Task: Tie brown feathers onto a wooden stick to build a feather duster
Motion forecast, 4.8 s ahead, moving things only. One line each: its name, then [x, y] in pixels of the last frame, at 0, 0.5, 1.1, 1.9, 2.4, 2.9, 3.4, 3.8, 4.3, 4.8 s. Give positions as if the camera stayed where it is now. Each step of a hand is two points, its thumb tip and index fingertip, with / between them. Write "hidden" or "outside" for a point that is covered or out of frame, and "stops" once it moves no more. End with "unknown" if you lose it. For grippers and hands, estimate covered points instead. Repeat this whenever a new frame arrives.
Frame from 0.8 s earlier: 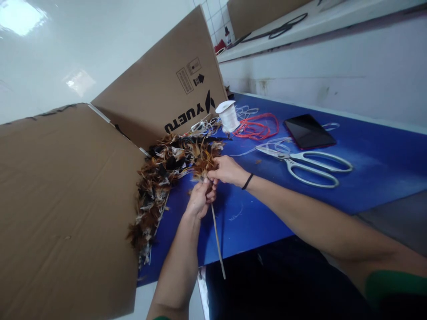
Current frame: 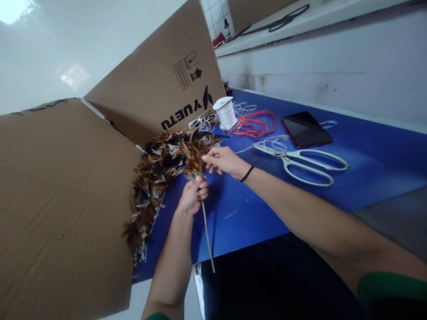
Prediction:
wooden stick with brown feathers (feather duster): [197, 173] [170, 170] [169, 170] [172, 170] [175, 170] [188, 172] [195, 174] [198, 174] [197, 174] [193, 174]
small tuft of brown feathers: hidden hidden hidden [209, 148] [211, 129] [212, 150] [204, 161] [206, 163] [206, 166] hidden
left hand: [203, 176]/[206, 179] [173, 171]/[179, 172] [171, 171]/[177, 172] [175, 171]/[180, 173] [178, 172]/[182, 173] [191, 174]/[196, 175] [198, 175]/[200, 179] [201, 176]/[208, 178] [200, 177]/[205, 178] [196, 175]/[196, 182]
right hand: [203, 158]/[208, 162] [204, 178]/[198, 179] [190, 192]/[189, 191] [207, 149]/[207, 149] [211, 134]/[210, 124] [211, 153]/[213, 150] [203, 166]/[204, 158] [205, 168]/[204, 164] [206, 169]/[201, 170] [197, 181]/[202, 178]

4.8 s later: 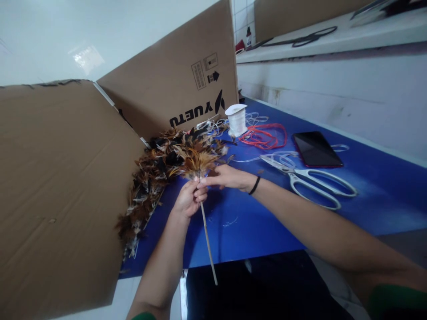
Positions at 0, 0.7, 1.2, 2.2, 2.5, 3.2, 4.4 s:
wooden stick with brown feathers (feather duster): [197, 175] [210, 174] [211, 172] [210, 174] [209, 173] [211, 174] [178, 171]
left hand: [201, 177]/[200, 184] [212, 186]/[212, 189] [206, 178]/[212, 182] [214, 182]/[210, 190] [212, 182]/[211, 189] [214, 182]/[207, 191] [179, 168]/[179, 180]
right hand: [202, 184]/[206, 181] [200, 179]/[199, 184] [202, 174]/[203, 179] [202, 178]/[203, 180] [201, 177]/[201, 180] [201, 177]/[204, 182] [218, 150]/[213, 148]

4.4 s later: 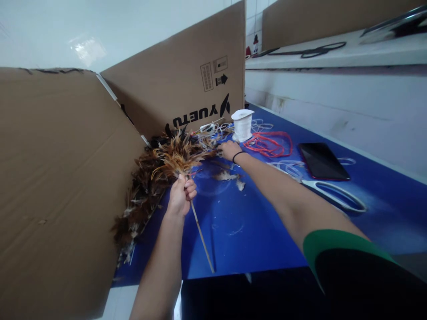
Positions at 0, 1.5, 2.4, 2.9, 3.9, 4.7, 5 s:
wooden stick with brown feathers (feather duster): [183, 173] [197, 177] [202, 178] [198, 176] [205, 173] [207, 174] [208, 176]
small tuft of brown feathers: [219, 151] [208, 185] [206, 172] hidden hidden hidden hidden
left hand: [185, 171]/[183, 183] [200, 176]/[200, 184] [207, 181]/[209, 186] [202, 180]/[200, 186] [208, 183]/[205, 190] [204, 176]/[212, 185] [208, 183]/[211, 193]
right hand: [221, 153]/[217, 152] [210, 187]/[207, 187] [209, 178]/[205, 176] [209, 167]/[207, 157] [194, 177]/[194, 182] [197, 176]/[200, 182] [197, 178]/[202, 184]

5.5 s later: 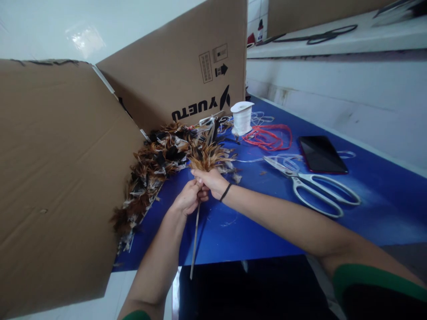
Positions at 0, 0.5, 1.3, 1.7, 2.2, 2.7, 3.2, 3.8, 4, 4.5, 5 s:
wooden stick with brown feathers (feather duster): [203, 171] [186, 168] [181, 167] [184, 168] [190, 169] [196, 171] [202, 173] [202, 173] [199, 172] [188, 171] [201, 170]
small tuft of brown feathers: hidden hidden [202, 148] [215, 142] [221, 151] [209, 168] [203, 168] [201, 167] [200, 163] hidden hidden
left hand: [208, 176]/[203, 187] [188, 168]/[189, 175] [183, 166]/[183, 174] [186, 168]/[188, 172] [194, 171]/[195, 174] [197, 173]/[197, 178] [205, 177]/[207, 181] [206, 179]/[206, 181] [204, 178]/[202, 182] [193, 174]/[190, 180] [204, 180]/[201, 185]
right hand: [192, 172]/[196, 176] [195, 162]/[194, 161] [202, 149]/[203, 150] [217, 141]/[219, 143] [223, 150]/[213, 145] [211, 169]/[208, 164] [209, 172]/[204, 174] [208, 170]/[204, 176] [209, 162]/[204, 164] [198, 183]/[207, 181] [191, 179]/[193, 184]

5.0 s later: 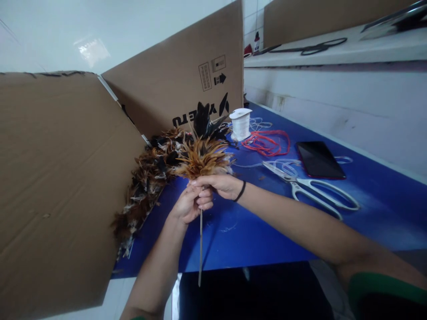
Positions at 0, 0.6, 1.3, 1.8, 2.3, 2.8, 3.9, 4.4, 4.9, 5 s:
wooden stick with brown feathers (feather duster): [201, 175] [203, 174] [204, 176] [203, 176] [184, 173] [183, 172] [180, 171] [182, 172] [185, 173] [186, 174]
tuft of long dark brown feathers: hidden hidden hidden hidden hidden hidden [213, 136] [210, 137] [227, 147] [227, 151]
left hand: [203, 185]/[201, 189] [202, 183]/[203, 185] [209, 184]/[206, 190] [208, 183]/[204, 190] [188, 173]/[192, 177] [187, 172]/[190, 177] [184, 171]/[186, 177] [187, 172]/[189, 177] stops
right hand: [191, 184]/[193, 188] [194, 178]/[194, 183] [193, 181]/[197, 186] [190, 180]/[197, 186] [199, 174]/[199, 173] [215, 150]/[211, 151] [214, 144]/[212, 140] [215, 144]/[218, 145] [224, 156]/[226, 158] [222, 160]/[227, 163]

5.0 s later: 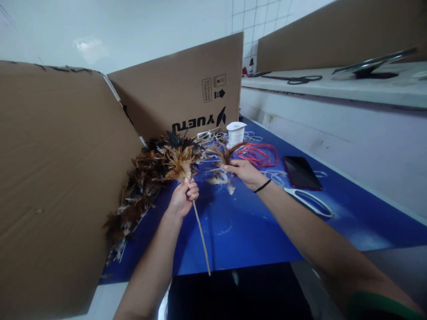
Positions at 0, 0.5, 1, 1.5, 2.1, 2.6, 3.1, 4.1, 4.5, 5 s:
wooden stick with brown feathers (feather duster): [186, 177] [198, 181] [207, 184] [207, 186] [207, 186] [207, 187] [207, 188] [185, 175] stops
tuft of long dark brown feathers: [225, 159] [219, 169] [218, 176] [218, 176] [222, 178] [221, 178] [222, 179] hidden hidden hidden
left hand: [189, 177]/[192, 181] [199, 182]/[202, 185] [207, 186]/[210, 191] [208, 187]/[214, 192] [210, 189]/[213, 194] [210, 190]/[212, 194] [210, 191]/[210, 196] [189, 178]/[191, 183] stops
right hand: [221, 167]/[225, 170] [217, 178]/[217, 179] [213, 185]/[212, 185] [211, 187]/[209, 187] [211, 191]/[208, 182] [212, 189]/[210, 181] [209, 190]/[209, 182] [215, 163]/[221, 162] [211, 182]/[208, 173] [212, 169]/[213, 161]

